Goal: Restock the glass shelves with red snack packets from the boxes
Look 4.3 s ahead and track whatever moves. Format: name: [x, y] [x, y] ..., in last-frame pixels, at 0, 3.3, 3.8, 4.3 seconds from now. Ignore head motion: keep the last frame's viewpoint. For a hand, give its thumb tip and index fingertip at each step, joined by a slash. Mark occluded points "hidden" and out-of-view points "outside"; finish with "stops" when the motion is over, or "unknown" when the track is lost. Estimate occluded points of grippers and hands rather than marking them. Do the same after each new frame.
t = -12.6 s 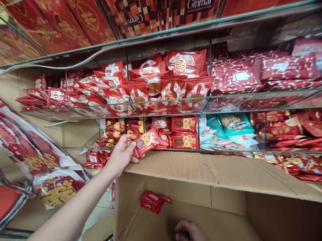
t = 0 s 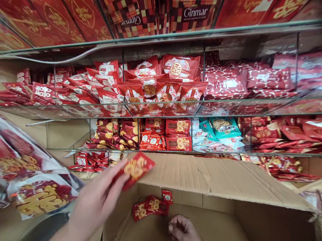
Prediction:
red cookie packet: [135, 169] [153, 126] stops
left hand: [124, 182]/[126, 162] [147, 174]/[152, 176] [153, 219]/[157, 199] [152, 211]/[162, 199]

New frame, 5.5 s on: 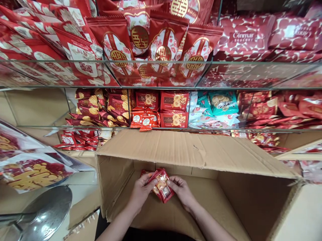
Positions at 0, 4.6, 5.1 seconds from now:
red cookie packet: [163, 185] [150, 98] [149, 97]
left hand: [158, 179]/[157, 174] [147, 108]/[146, 105] [143, 100]/[148, 100]

